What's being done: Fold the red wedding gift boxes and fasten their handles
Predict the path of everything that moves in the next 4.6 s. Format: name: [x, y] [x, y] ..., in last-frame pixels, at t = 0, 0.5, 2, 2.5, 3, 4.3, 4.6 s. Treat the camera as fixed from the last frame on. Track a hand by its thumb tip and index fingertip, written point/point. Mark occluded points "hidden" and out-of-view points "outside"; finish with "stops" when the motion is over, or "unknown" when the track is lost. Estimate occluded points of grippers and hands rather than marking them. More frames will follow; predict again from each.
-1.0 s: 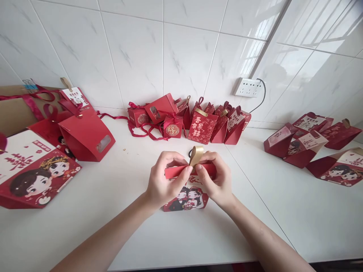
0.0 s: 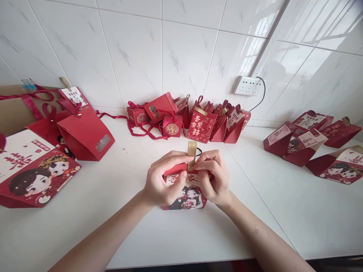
red bride-and-groom gift box with gold handle: [185, 187] [185, 187] [185, 187] [185, 187] [184, 187] [186, 179] [182, 177]
left hand: [185, 170]/[197, 161] [186, 169]/[197, 160] [186, 167]/[197, 161] [185, 167]/[195, 161] [186, 167]/[194, 162] [180, 157]/[179, 154] [181, 154]/[175, 162]
right hand: [205, 166]/[195, 171] [201, 168]/[199, 168] [195, 167]/[197, 171] [197, 167]/[198, 173] [197, 166]/[197, 174] [196, 163]/[196, 148] [193, 161]/[192, 161]

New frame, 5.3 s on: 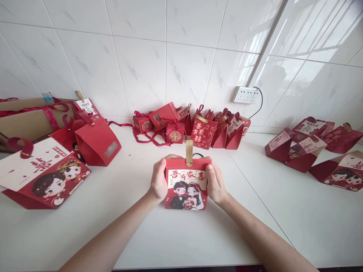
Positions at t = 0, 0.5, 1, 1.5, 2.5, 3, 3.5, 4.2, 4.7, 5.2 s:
red bride-and-groom gift box with gold handle: [187, 184] [186, 184] [185, 185] [187, 186] [188, 188] [188, 185] [181, 173] [203, 145] [198, 150] [191, 149]
left hand: [166, 156]/[181, 164] [173, 154]/[163, 175] [174, 154]/[170, 173] [185, 167]/[195, 161] [185, 165]/[194, 157] [182, 167]/[192, 157] [171, 152]/[165, 143] [190, 162]/[180, 151] [190, 169]/[177, 145] [190, 171]/[174, 143]
right hand: [208, 163]/[199, 171] [211, 166]/[200, 162] [207, 167]/[204, 165] [197, 166]/[200, 165] [197, 165]/[199, 166] [199, 170]/[201, 157] [194, 165]/[187, 165] [217, 146]/[211, 147] [208, 151]/[203, 150] [194, 162]/[194, 159]

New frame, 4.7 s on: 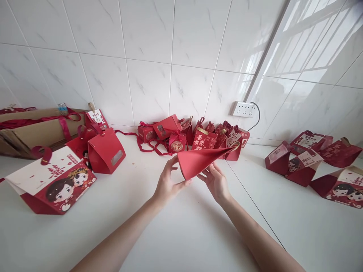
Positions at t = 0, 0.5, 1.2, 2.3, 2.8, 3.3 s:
red bride-and-groom gift box with gold handle: [200, 161] [193, 160] [195, 156] [211, 179] [196, 160] [184, 151]
left hand: [192, 179]/[180, 156] [192, 181]/[178, 154] [188, 176]/[177, 156] [190, 185]/[181, 159] [192, 182]/[185, 162] [175, 158]/[185, 170]
right hand: [209, 162]/[205, 161] [196, 172]/[196, 169] [202, 166]/[200, 166] [209, 166]/[207, 159] [212, 163]/[208, 169] [204, 178]/[202, 170]

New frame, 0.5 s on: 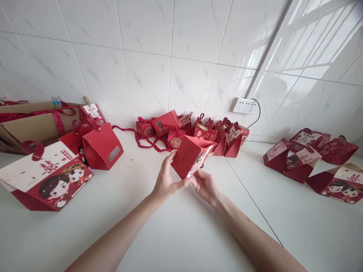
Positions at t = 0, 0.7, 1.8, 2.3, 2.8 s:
red bride-and-groom gift box with gold handle: [192, 156] [193, 153] [209, 176] [194, 157] [183, 147]
left hand: [190, 178]/[176, 151] [187, 173]/[175, 153] [188, 182]/[180, 156] [191, 179]/[184, 159] [174, 155]/[184, 167]
right hand: [194, 169]/[194, 166] [201, 163]/[198, 163] [208, 163]/[206, 156] [211, 160]/[207, 166] [203, 175]/[201, 167]

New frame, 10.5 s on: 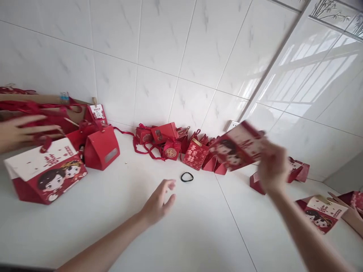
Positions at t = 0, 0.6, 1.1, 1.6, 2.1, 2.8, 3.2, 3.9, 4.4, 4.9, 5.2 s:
red and white gift box with red handle: hidden [169, 195] [171, 196] [171, 198] [164, 199] [166, 201] stops
left hand: [173, 193]/[175, 185] [169, 179]/[167, 184] [171, 179]/[171, 181] [170, 177]/[167, 179] [168, 175]/[158, 173] [168, 187]/[175, 177] [170, 181]/[167, 182] [168, 185]/[178, 180] stops

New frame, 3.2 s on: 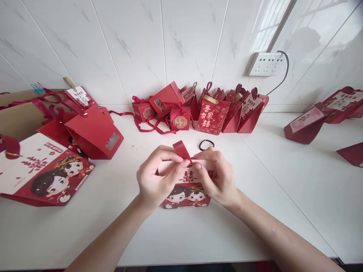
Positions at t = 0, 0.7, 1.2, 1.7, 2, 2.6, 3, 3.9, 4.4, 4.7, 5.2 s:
left hand: [186, 161]/[181, 163] [184, 166]/[197, 158] stops
right hand: [197, 167]/[195, 166] [196, 163]/[202, 169] [197, 165]/[203, 170] [196, 164]/[201, 170] [195, 163]/[200, 168] [196, 165]/[201, 169] [196, 164]/[202, 171] [197, 165]/[204, 172] [197, 164]/[204, 171] [202, 166]/[203, 171] [196, 163]/[200, 171]

